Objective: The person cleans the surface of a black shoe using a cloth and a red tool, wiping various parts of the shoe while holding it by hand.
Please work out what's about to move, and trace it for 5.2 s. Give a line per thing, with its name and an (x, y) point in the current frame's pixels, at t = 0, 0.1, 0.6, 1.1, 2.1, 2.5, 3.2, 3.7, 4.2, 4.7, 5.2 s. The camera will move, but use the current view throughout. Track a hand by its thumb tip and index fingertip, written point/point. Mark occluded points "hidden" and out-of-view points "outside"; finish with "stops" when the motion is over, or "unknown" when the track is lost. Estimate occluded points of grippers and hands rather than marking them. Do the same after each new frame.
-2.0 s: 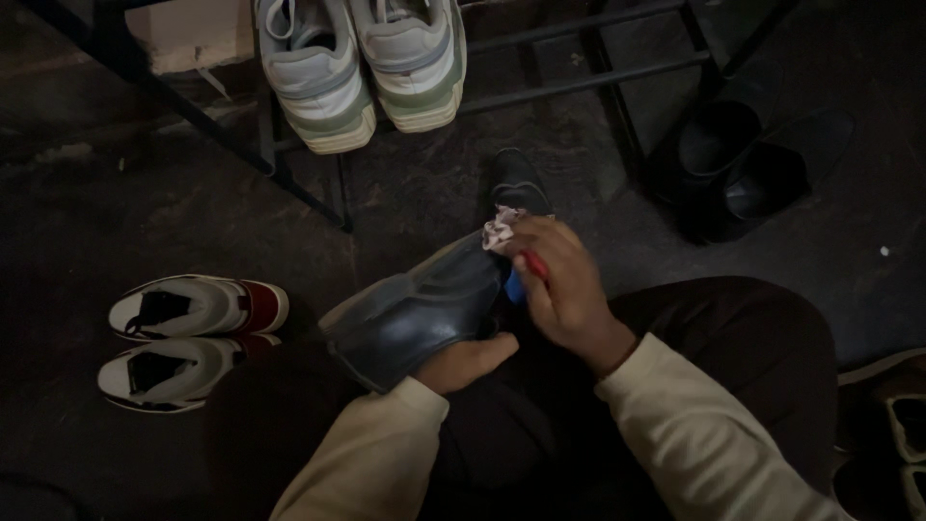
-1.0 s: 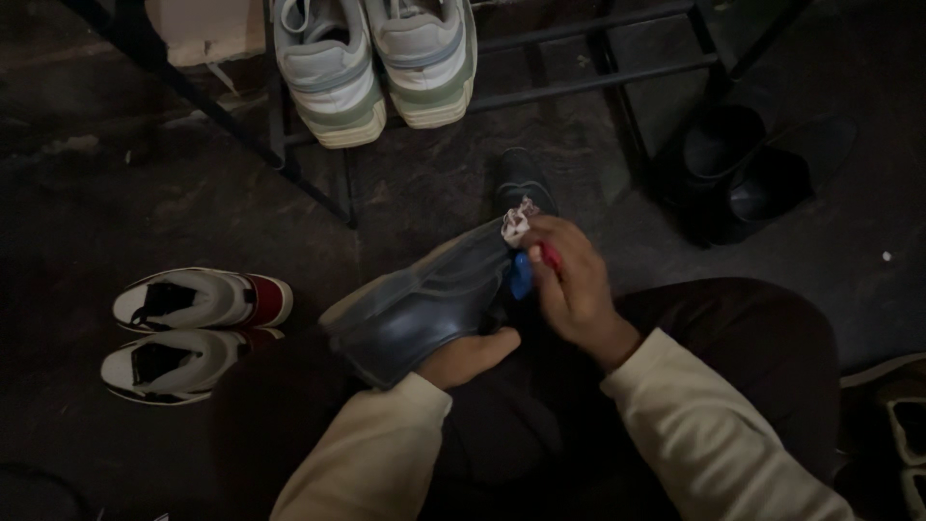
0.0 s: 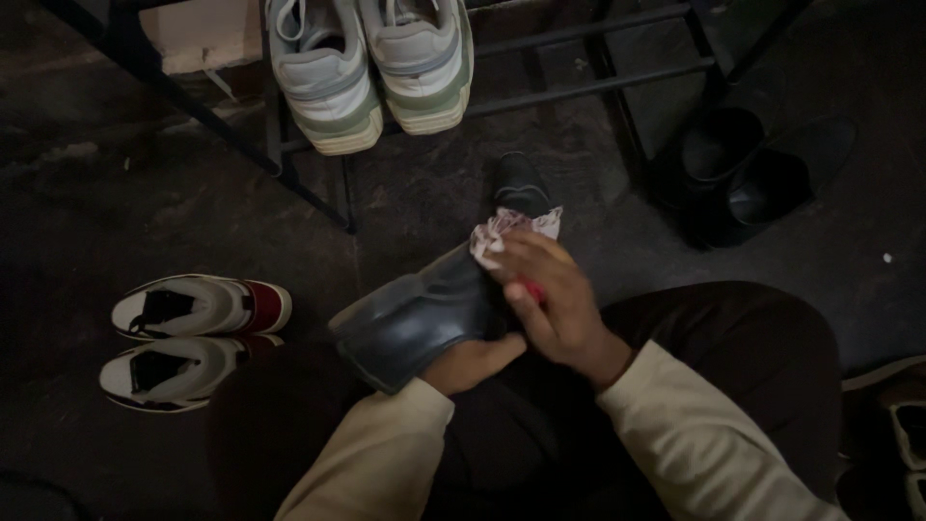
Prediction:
black leather shoe: (427, 311) (427, 304) (426, 300) (427, 301) (425, 289) (448, 231) (447, 253) (447, 273) (450, 264) (441, 268) (445, 262)
frayed white cloth with red tool: (509, 239) (514, 232) (536, 216) (536, 219) (531, 231) (556, 245) (570, 190) (518, 217) (538, 186) (519, 217) (535, 187)
left hand: (520, 340)/(513, 289) (521, 342)/(512, 292) (516, 326)/(494, 260) (520, 331)/(501, 267) (515, 323)/(503, 337) (390, 221)/(429, 211) (326, 231)/(405, 222) (352, 233)/(437, 233) (352, 233)/(460, 230) (346, 227)/(454, 218) (356, 226)/(464, 222)
right hand: (505, 286)/(491, 255) (522, 258)/(505, 237) (530, 236)/(528, 206) (524, 237)/(516, 214) (526, 239)/(530, 210) (563, 221)/(578, 202) (567, 208)/(567, 160) (484, 269)/(477, 220) (508, 236)/(509, 184) (477, 283)/(468, 234) (519, 234)/(520, 185)

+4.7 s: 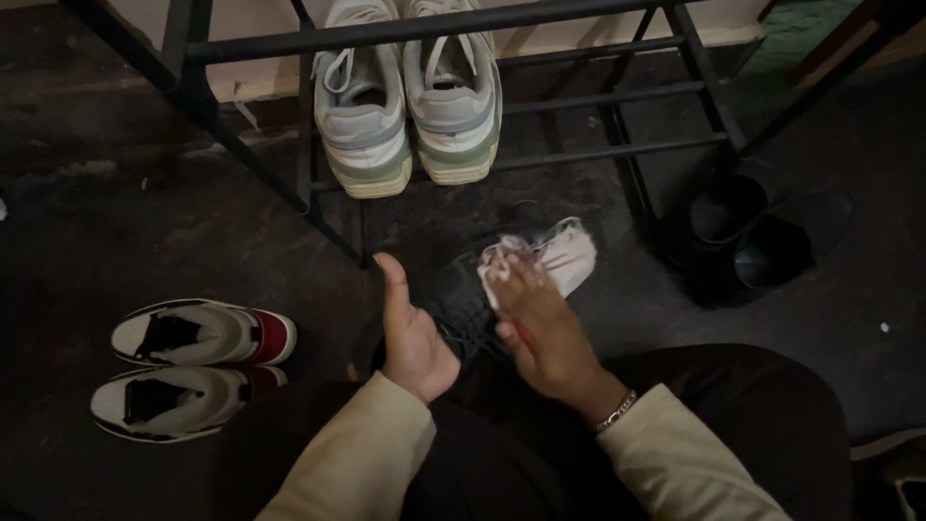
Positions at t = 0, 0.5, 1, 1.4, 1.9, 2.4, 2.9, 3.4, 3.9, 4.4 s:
black leather shoe: (463, 304) (468, 298) (463, 301) (443, 306) (430, 327) (436, 323) (436, 310) (436, 321) (463, 291) (472, 291)
frayed white cloth with red tool: (543, 260) (558, 233) (554, 258) (562, 244) (514, 279) (524, 268) (545, 242) (520, 271) (568, 234) (575, 236)
left hand: (377, 260)/(476, 256) (388, 259)/(485, 260) (405, 266)/(486, 264) (495, 354)/(505, 364) (524, 378)/(536, 342) (519, 368)/(525, 349) (514, 358)/(504, 377) (526, 356)/(531, 315) (491, 314)/(497, 319) (434, 248)/(469, 254)
right hand: (499, 321)/(492, 273) (541, 276)/(545, 230) (505, 310)/(503, 264) (560, 259)/(553, 227) (492, 343)/(471, 302) (512, 324)/(490, 288) (545, 279)/(535, 246) (511, 323)/(494, 285) (562, 255)/(560, 223) (558, 262)/(577, 225)

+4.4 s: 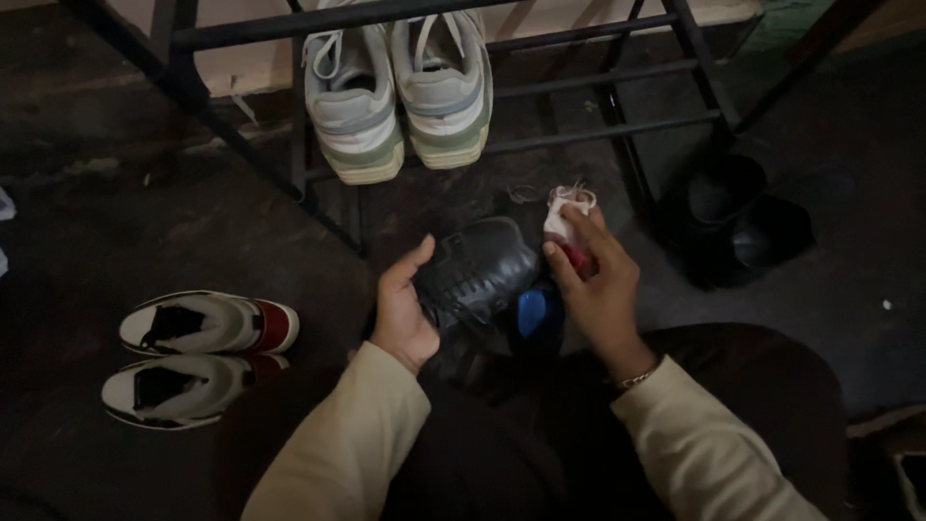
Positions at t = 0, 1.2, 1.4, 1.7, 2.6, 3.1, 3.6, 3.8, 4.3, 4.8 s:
black leather shoe: (466, 278) (486, 288) (488, 253) (479, 240) (481, 241) (496, 252) (500, 253) (496, 254) (503, 233) (504, 224)
frayed white cloth with red tool: (567, 221) (552, 207) (529, 228) (513, 251) (502, 298) (551, 273) (556, 223) (548, 219) (514, 270) (512, 258)
left hand: (426, 236)/(462, 241) (465, 266)/(473, 270) (452, 252)/(463, 261) (441, 245)/(465, 247) (436, 250)/(458, 254) (440, 257)/(456, 253) (453, 244)/(481, 261) (437, 235)/(475, 251) stops
right hand: (551, 247)/(569, 210) (541, 256)/(548, 211) (515, 277)/(521, 235) (502, 289)/(502, 255) (496, 298)/(491, 296) (580, 249)/(557, 246) (552, 253)/(547, 226) (530, 267)/(530, 224) (464, 339)/(451, 294) (478, 302)/(471, 262)

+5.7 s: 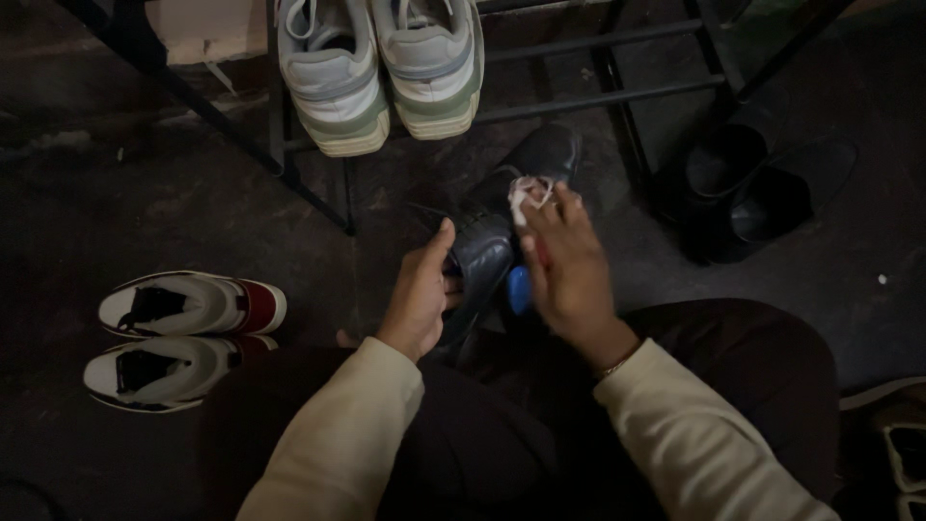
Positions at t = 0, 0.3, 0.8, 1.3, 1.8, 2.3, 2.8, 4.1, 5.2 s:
black leather shoe: (489, 232) (485, 228) (491, 229) (494, 247) (490, 240) (497, 218) (490, 228) (507, 248) (514, 230)
frayed white cloth with red tool: (530, 203) (522, 219) (526, 232) (517, 235) (498, 240) (503, 242) (521, 243) (547, 243) (528, 278)
left hand: (445, 224)/(468, 240) (445, 226)/(472, 240) (469, 237)/(468, 286) (480, 251)/(476, 297) (464, 244)/(463, 288) (456, 241)/(458, 286) (449, 239)/(463, 242) (496, 292)/(491, 294) (493, 281)/(485, 293)
right hand: (526, 235)/(524, 200) (497, 260)/(499, 218) (495, 268)/(492, 222) (496, 265)/(488, 220) (508, 279)/(488, 226) (504, 275)/(499, 252) (520, 254)/(521, 230) (562, 241)/(548, 217) (503, 275)/(511, 252)

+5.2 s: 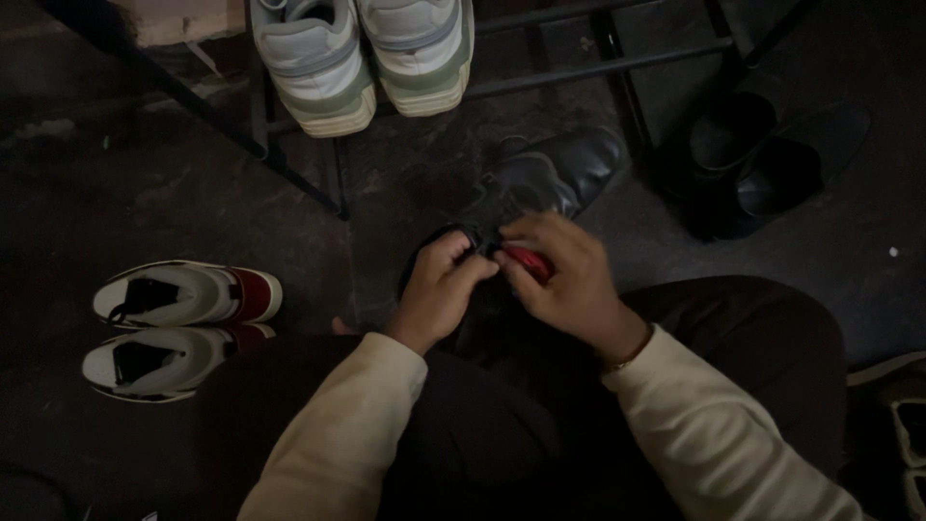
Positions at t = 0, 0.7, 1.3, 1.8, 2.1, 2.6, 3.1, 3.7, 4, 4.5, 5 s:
black leather shoe: (509, 210) (510, 208) (510, 208) (509, 208) (509, 202) (499, 226) (503, 220) (513, 245) (497, 231) (496, 250) (494, 263)
frayed white cloth with red tool: (524, 259) (529, 257) (538, 243) (599, 241) (595, 233) (595, 240) (564, 278) (569, 312) (571, 300) (568, 232) (551, 200)
left hand: (489, 263)/(481, 275) (489, 260)/(481, 274) (492, 267)/(490, 268) (489, 263)/(490, 262) (488, 263)/(484, 256) (463, 236)/(444, 239) (454, 234)/(468, 231) (481, 274)/(496, 245) (442, 244)/(466, 200) (467, 255)/(486, 216) (469, 246)/(482, 215)
right hand: (498, 257)/(505, 233) (500, 253)/(501, 238) (509, 246)/(512, 222) (602, 169)/(607, 170) (602, 168)/(609, 157) (596, 174)/(596, 166) (535, 225)/(532, 237) (549, 192)/(505, 227) (533, 227)/(527, 266) (560, 230)/(558, 170) (556, 205)/(555, 183)

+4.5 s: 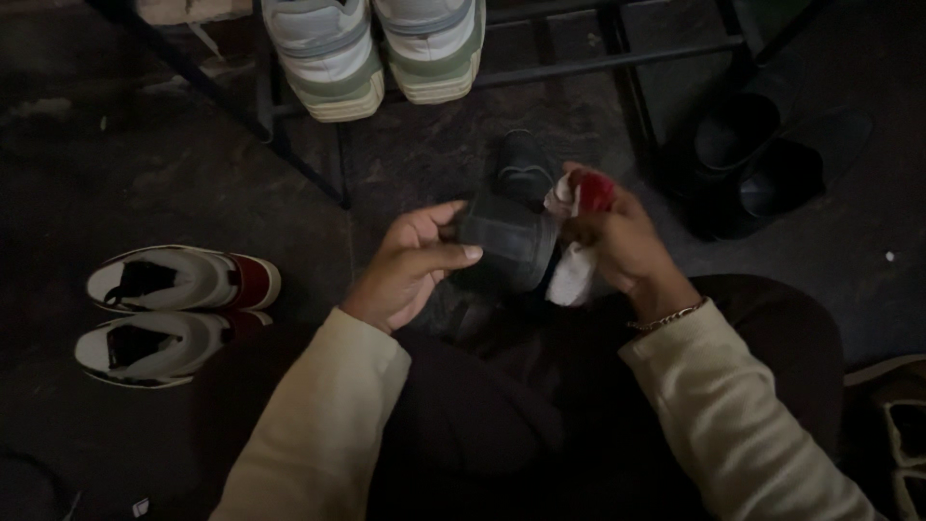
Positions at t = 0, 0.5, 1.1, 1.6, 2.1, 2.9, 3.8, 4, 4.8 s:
black leather shoe: (503, 246) (501, 259) (482, 256) (470, 248) (474, 248) (492, 260) (453, 287) (449, 291) (465, 281)
frayed white cloth with red tool: (574, 232) (559, 198) (523, 225) (539, 220) (533, 219) (511, 210) (472, 262) (466, 262) (530, 198)
left hand: (475, 250)/(495, 212) (477, 242)/(491, 210) (474, 223)/(481, 209) (466, 223)/(472, 202) (467, 227)/(481, 207) (464, 231)/(480, 219) (432, 199)/(451, 235) (434, 200)/(453, 234) (458, 204)/(434, 257)
right hand: (567, 228)/(567, 169) (565, 203)/(564, 181) (558, 241)/(528, 221) (478, 312)/(472, 307) (489, 271)/(480, 255) (526, 224)/(505, 235) (496, 288)/(471, 247) (490, 292)/(469, 251) (548, 223)/(540, 197)

